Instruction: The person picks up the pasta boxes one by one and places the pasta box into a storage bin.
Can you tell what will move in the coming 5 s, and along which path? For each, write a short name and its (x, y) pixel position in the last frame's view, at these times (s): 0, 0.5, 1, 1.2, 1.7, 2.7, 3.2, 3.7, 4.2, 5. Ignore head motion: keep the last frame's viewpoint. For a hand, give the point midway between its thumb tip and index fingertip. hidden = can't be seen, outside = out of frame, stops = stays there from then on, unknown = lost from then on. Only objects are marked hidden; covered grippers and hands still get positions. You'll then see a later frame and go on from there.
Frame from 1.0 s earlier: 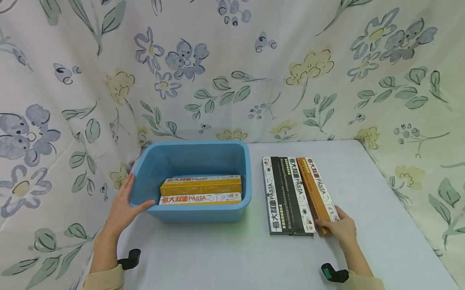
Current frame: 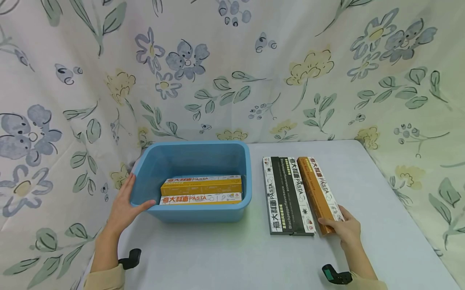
orange and white pasta box: (319, 192) (320, 189) (321, 186) (321, 185) (321, 183) (314, 174) (311, 172) (307, 170) (304, 170) (292, 173)
right hand: (331, 214) (333, 211) (335, 209) (335, 208) (336, 205) (331, 198) (329, 197) (326, 196) (324, 196) (315, 196)

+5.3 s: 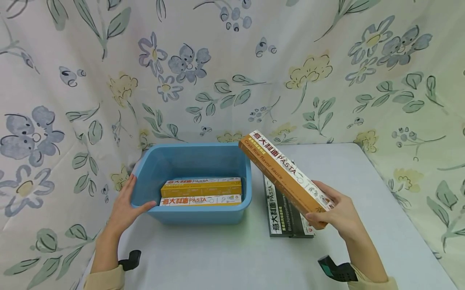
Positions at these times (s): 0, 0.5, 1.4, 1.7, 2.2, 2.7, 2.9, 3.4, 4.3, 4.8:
orange and white pasta box: (286, 176) (269, 176) (235, 174) (226, 172) (210, 177) (206, 185) (203, 185) (202, 189) (195, 195) (199, 199)
right hand: (309, 197) (297, 192) (267, 182) (257, 179) (238, 177) (224, 181) (220, 180) (208, 186) (201, 193) (204, 198)

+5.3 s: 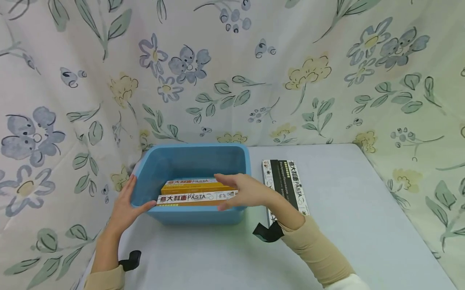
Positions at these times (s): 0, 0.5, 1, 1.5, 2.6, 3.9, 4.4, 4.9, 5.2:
right hand: (215, 192) (248, 189) (291, 197) (306, 217) (305, 219) (306, 215) (307, 213) (308, 209) (307, 207)

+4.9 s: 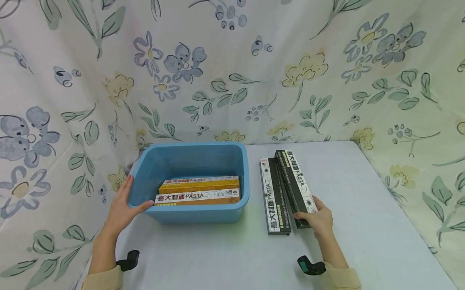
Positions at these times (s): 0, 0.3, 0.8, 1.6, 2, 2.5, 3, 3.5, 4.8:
black and white pasta box: (295, 186) (294, 184) (292, 178) (289, 171) (286, 169) (281, 168) (276, 167) (269, 166) (250, 159)
right hand: (306, 207) (304, 205) (304, 200) (302, 195) (300, 194) (297, 193) (293, 192) (288, 189) (273, 178)

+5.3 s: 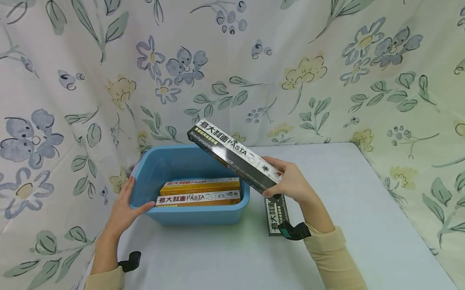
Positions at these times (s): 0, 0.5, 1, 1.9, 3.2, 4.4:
black and white pasta box: (237, 158) (215, 159) (212, 167) (202, 176) (196, 178) (198, 181)
right hand: (262, 176) (242, 169) (234, 170) (220, 174) (202, 174) (225, 150)

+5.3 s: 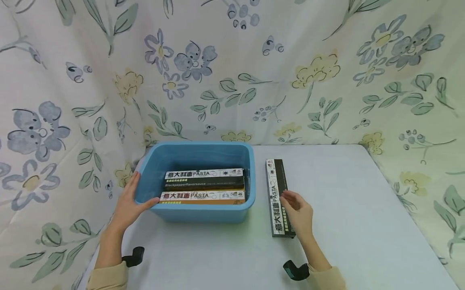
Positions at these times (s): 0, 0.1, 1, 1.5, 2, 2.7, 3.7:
black and white pasta box: (278, 196) (278, 196) (282, 195) (283, 196) (285, 196) (289, 188) (288, 180)
right hand: (282, 195) (284, 200) (282, 216) (283, 216) (286, 216) (292, 209) (290, 201)

